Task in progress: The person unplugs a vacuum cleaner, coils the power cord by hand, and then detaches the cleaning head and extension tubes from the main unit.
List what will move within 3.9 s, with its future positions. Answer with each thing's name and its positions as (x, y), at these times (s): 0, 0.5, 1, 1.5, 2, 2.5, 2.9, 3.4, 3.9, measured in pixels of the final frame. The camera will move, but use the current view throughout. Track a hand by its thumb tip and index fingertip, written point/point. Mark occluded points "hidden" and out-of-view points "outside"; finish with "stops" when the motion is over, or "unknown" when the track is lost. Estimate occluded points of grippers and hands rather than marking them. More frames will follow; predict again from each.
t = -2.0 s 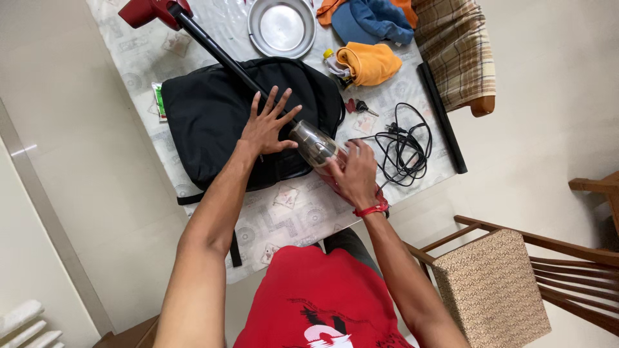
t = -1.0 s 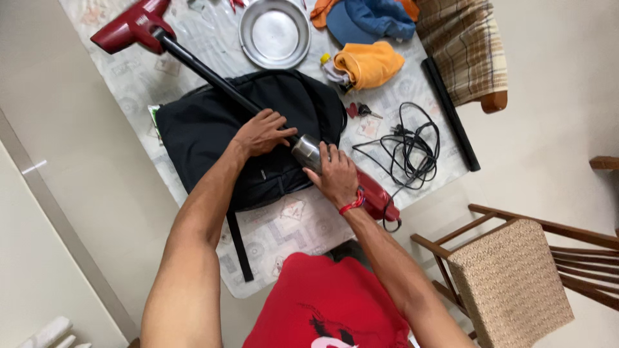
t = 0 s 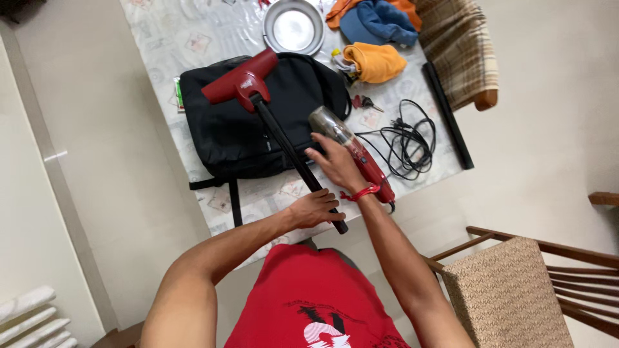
red vacuum floor head: (242, 79) (336, 125) (298, 189) (255, 210) (279, 216) (275, 206) (271, 200) (266, 194) (266, 194)
black extension tube: (301, 166) (356, 233) (372, 290) (318, 315) (314, 346) (334, 347) (333, 315) (279, 249) (230, 182)
left hand: (327, 217)/(342, 215) (333, 279)/(359, 279) (305, 233)/(327, 228) (259, 254)/(278, 231) (277, 251)/(292, 253) (266, 244)/(297, 240) (260, 236)/(293, 232) (249, 150)/(263, 131) (223, 18)/(244, 52)
right hand: (309, 152)/(315, 134) (339, 200)/(344, 185) (328, 257)/(333, 237) (271, 253)/(292, 267) (298, 267)/(298, 296) (295, 278)/(316, 289) (296, 267)/(314, 261) (275, 199)/(292, 201) (302, 172)/(285, 163)

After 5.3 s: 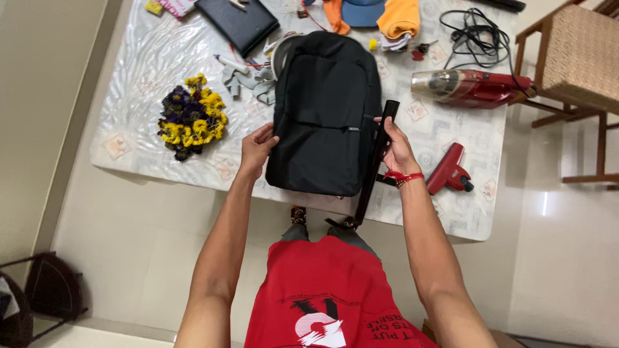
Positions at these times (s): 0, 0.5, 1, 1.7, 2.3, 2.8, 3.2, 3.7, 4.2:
red vacuum floor head: (447, 170) (447, 170) (447, 170) (438, 178) (420, 184) (424, 191) (430, 172) (424, 190) (424, 190)
black extension tube: (375, 162) (443, 189) (524, 235) (540, 201) (453, 148) (450, 115) stops
left hand: (277, 138)/(273, 122) (375, 146)/(371, 121) (451, 199)/(462, 175) (454, 192)/(453, 171) (427, 198)/(434, 173) (429, 205)/(438, 181) (472, 197)/(473, 162) (539, 199)/(539, 165) (549, 173)/(545, 141)
right hand: (390, 117)/(375, 119) (499, 171)/(472, 161) (586, 231)/(552, 218) (602, 214)/(575, 202) (505, 147)/(473, 145) (469, 150)/(468, 149) (498, 165)/(499, 157) (567, 191)/(572, 171) (586, 168)/(591, 146)

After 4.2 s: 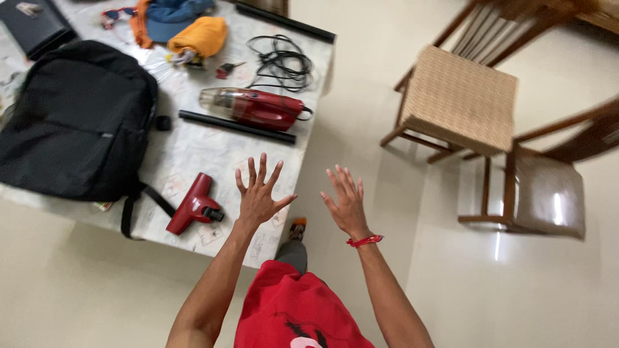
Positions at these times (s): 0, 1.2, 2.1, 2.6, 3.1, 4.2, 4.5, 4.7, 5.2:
red corded vacuum body: (268, 110) (272, 103) (268, 105) (267, 101) (266, 100) (268, 102) (264, 95) (264, 90) (262, 88)
clear vacuum dust cup: (218, 101) (222, 98) (224, 95) (224, 94) (222, 94) (209, 87) (219, 91) (234, 113) (254, 171)
left hand: (295, 197)/(280, 162) (247, 114)/(233, 74) (242, 113)/(235, 81) (244, 115)/(237, 84) (242, 113)/(234, 82) (216, 90)/(199, 63) (233, 98)/(213, 71) (249, 124)/(232, 95) (266, 187)/(261, 155)
right hand: (321, 194)/(329, 171) (244, 80)/(258, 102) (244, 88)/(256, 102) (243, 86)/(256, 95) (243, 87)/(258, 97) (257, 97)/(272, 106) (252, 86)/(267, 99) (248, 82)/(266, 95) (265, 127)/(255, 104)

